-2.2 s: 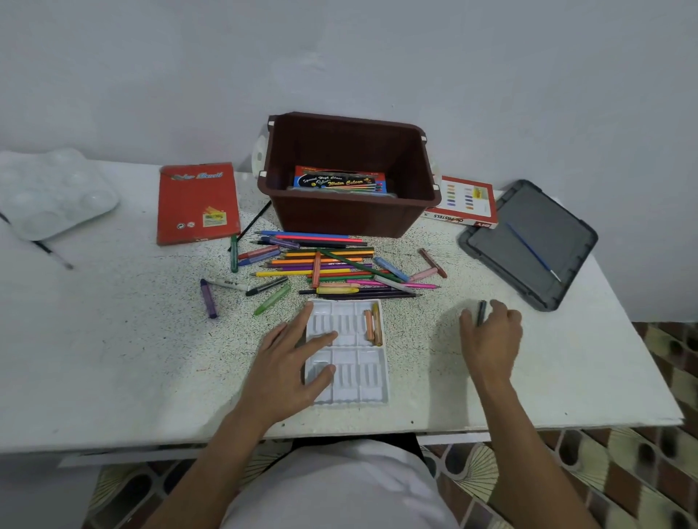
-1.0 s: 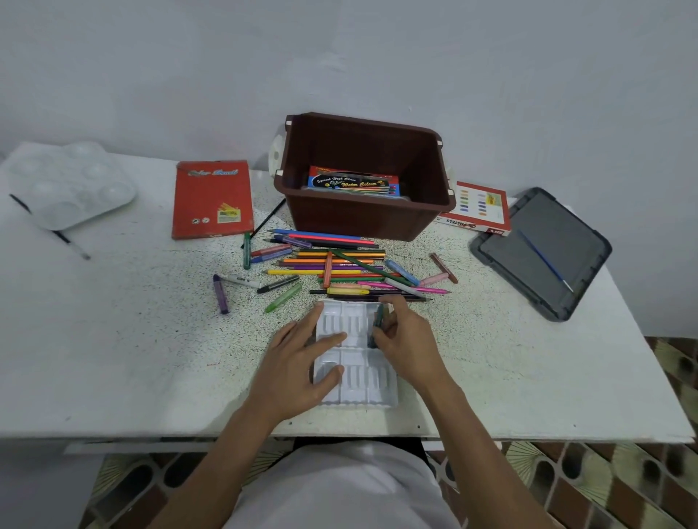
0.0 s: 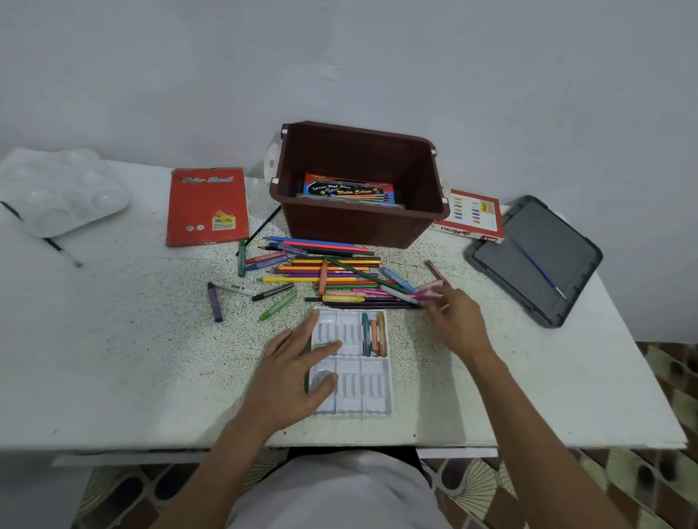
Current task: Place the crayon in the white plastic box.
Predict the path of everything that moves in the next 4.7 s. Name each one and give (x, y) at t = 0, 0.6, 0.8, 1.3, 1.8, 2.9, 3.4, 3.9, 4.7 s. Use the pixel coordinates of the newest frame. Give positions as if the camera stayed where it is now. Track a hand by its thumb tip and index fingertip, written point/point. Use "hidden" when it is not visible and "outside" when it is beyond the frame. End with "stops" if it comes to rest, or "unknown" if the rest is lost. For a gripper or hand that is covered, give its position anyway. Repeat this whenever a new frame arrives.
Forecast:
brown crayon: (436, 273) (437, 271) (442, 269) (375, 320) (358, 326) stops
pink crayon: (428, 286) (428, 286) (428, 286) (428, 286) (428, 286) (423, 286) (425, 277) (420, 277) (355, 325)
right hand: (428, 300)/(426, 289) (443, 280)/(447, 278) (446, 272)/(449, 271) (374, 304)/(379, 289) (358, 333)/(360, 331) (437, 295)/(427, 273) (437, 276)/(440, 281) (434, 283)/(434, 287) (353, 337)/(350, 304)

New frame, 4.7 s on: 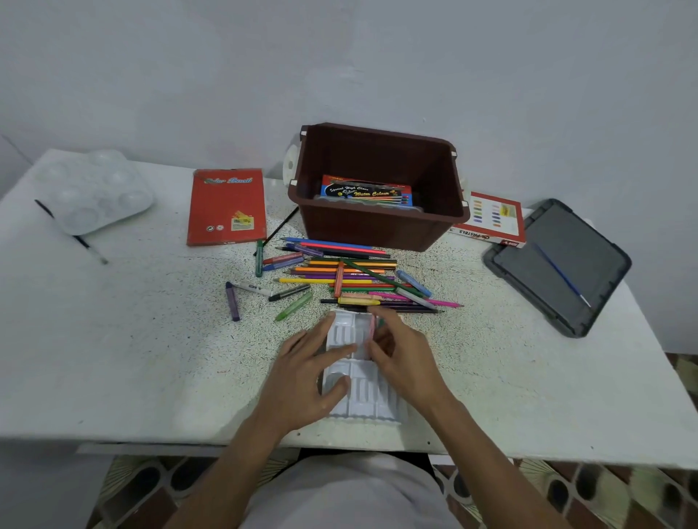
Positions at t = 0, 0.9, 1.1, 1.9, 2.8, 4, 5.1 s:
gray crayon: (416, 299) (416, 299) (416, 299) (413, 301) (359, 329) (363, 339) (363, 339)
light blue crayon: (413, 284) (413, 284) (413, 284) (413, 284) (413, 284) (415, 284) (367, 330)
left hand: (345, 376)/(355, 343) (346, 376)/(354, 344) (345, 376)/(354, 343) (338, 360)/(331, 327) (338, 360)/(330, 329) (335, 355)/(335, 332) (335, 357)/(338, 333)
right hand: (368, 341)/(366, 307) (368, 348)/(365, 343) (372, 341)/(367, 335) (421, 310)/(425, 304) (361, 339)/(363, 337) (429, 291)/(424, 284) (366, 333)/(366, 307)

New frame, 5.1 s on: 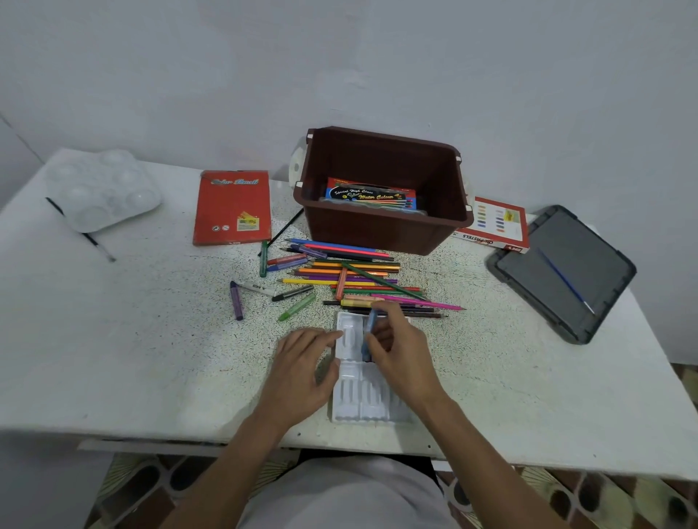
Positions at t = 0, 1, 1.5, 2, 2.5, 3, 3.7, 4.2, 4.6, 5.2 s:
white plastic crayon tray: (371, 368) (371, 368) (371, 368) (371, 368) (371, 368) (371, 368) (371, 368) (368, 366) (376, 368) (385, 369)
light blue crayon: (369, 330) (355, 331) (355, 339) stops
yellow crayon: (359, 303) (359, 303) (359, 303) (358, 303) (367, 316) (351, 335) (346, 327) (355, 338) stops
right hand: (367, 335)/(368, 308) (357, 346)/(360, 352) (372, 320)/(368, 310) (371, 302)/(368, 297) (373, 317)/(369, 309) (351, 331)/(350, 313) (347, 345)/(347, 344) (371, 323)/(365, 310) (377, 301)/(369, 291) (373, 306)/(372, 304)

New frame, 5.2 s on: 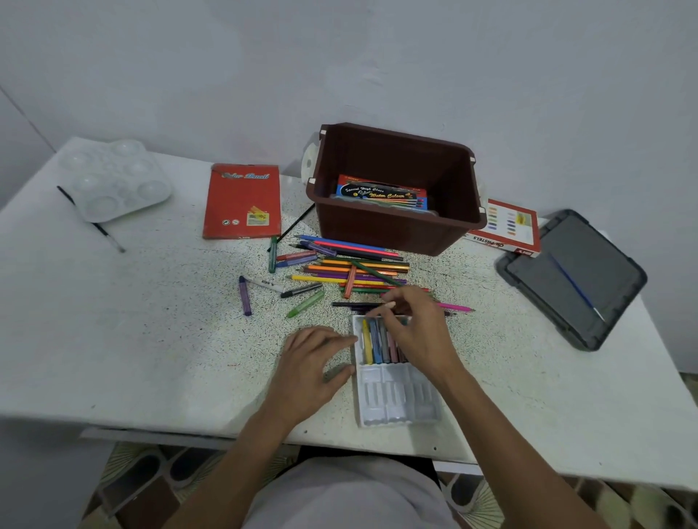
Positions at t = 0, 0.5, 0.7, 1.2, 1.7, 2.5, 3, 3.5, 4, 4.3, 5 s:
peach crayon: (381, 310) (367, 339) (363, 346) (362, 335) (366, 347) (367, 334) stops
red-orange crayon: (350, 281) (350, 281) (350, 281) (350, 281) (350, 281) (354, 278) (385, 328) (373, 384) (373, 390) stops
left hand: (352, 365)/(354, 337) (353, 364)/(351, 336) (353, 365)/(350, 336) (351, 365)/(350, 336) (354, 366)/(349, 338) (363, 370)/(359, 342) (361, 361)/(356, 332) (350, 356)/(354, 330) (346, 357)/(353, 329) (321, 340)/(321, 319) (308, 316)/(309, 295)
right hand: (383, 306)/(382, 304) (365, 337)/(365, 323) (362, 340)/(363, 336) (358, 352)/(357, 346) (365, 327)/(358, 327) (350, 282)/(351, 275) (379, 332)/(376, 304) (365, 385)/(359, 350) (368, 396)/(365, 396) (368, 398)/(363, 394) (377, 386)/(366, 366)

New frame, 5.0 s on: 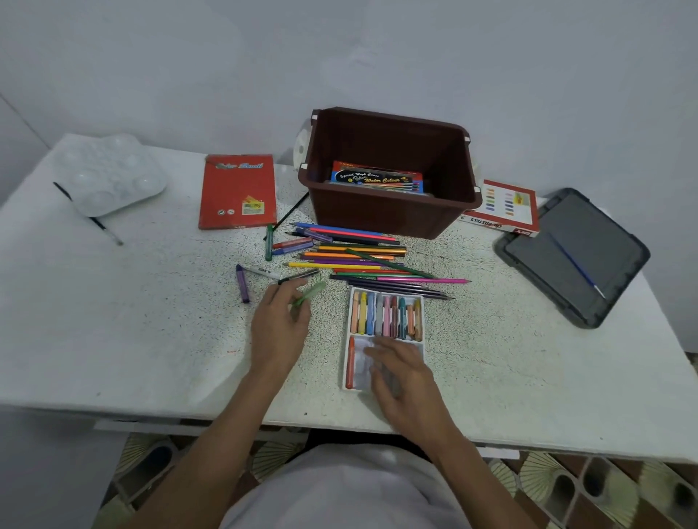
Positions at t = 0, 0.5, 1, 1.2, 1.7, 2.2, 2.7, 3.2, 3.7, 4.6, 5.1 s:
light green crayon: (310, 293) (347, 328) (358, 362) (358, 364) (348, 363) (342, 360) stops
black crayon: (299, 276) (299, 276) (299, 276) (299, 276) (299, 276) (304, 275) (315, 298) (352, 356) (354, 357) (360, 362) (360, 362)
purple crayon: (242, 284) (242, 284) (242, 284) (242, 284) (242, 284) (242, 284) (242, 284) (242, 284) (242, 284) (253, 285) (360, 352)
left hand: (305, 302)/(305, 281) (341, 318)/(341, 289) (359, 357)/(364, 334) (358, 357)/(355, 318) (351, 352)/(343, 311) (292, 288)/(288, 276) (320, 298)/(317, 281) (356, 355)/(357, 332) (357, 356)/(324, 294) (252, 278)/(238, 263) (356, 347)/(360, 326)
right hand: (374, 368)/(363, 349) (386, 369)/(383, 345) (385, 371)/(382, 349) (385, 370)/(382, 349) (390, 369)/(394, 340) (361, 390)/(383, 338) (365, 386)/(385, 339) (365, 384)/(387, 337) (366, 386)/(387, 339) (373, 390)/(387, 341) (373, 390)/(386, 340)

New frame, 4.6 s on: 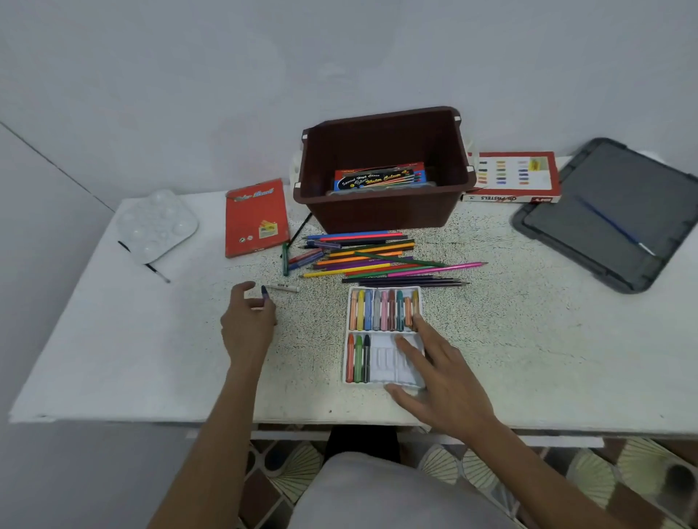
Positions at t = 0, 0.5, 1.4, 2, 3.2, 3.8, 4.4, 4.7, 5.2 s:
purple crayon: (267, 300) (364, 349) (375, 358) stops
white crayon: (282, 288) (282, 288) (282, 288) (283, 285) (383, 348) (383, 356) stops
dark green crayon: (285, 260) (285, 260) (285, 260) (285, 260) (285, 260) (285, 260) (284, 253) (282, 247) (367, 320)
left hand: (267, 294)/(254, 283) (364, 345)/(364, 324) (377, 350)/(351, 302) (286, 274)/(279, 275) (387, 355)/(387, 325) (385, 352)/(345, 292) (281, 250)/(268, 251) (284, 252)/(272, 244) (369, 323)/(364, 297)

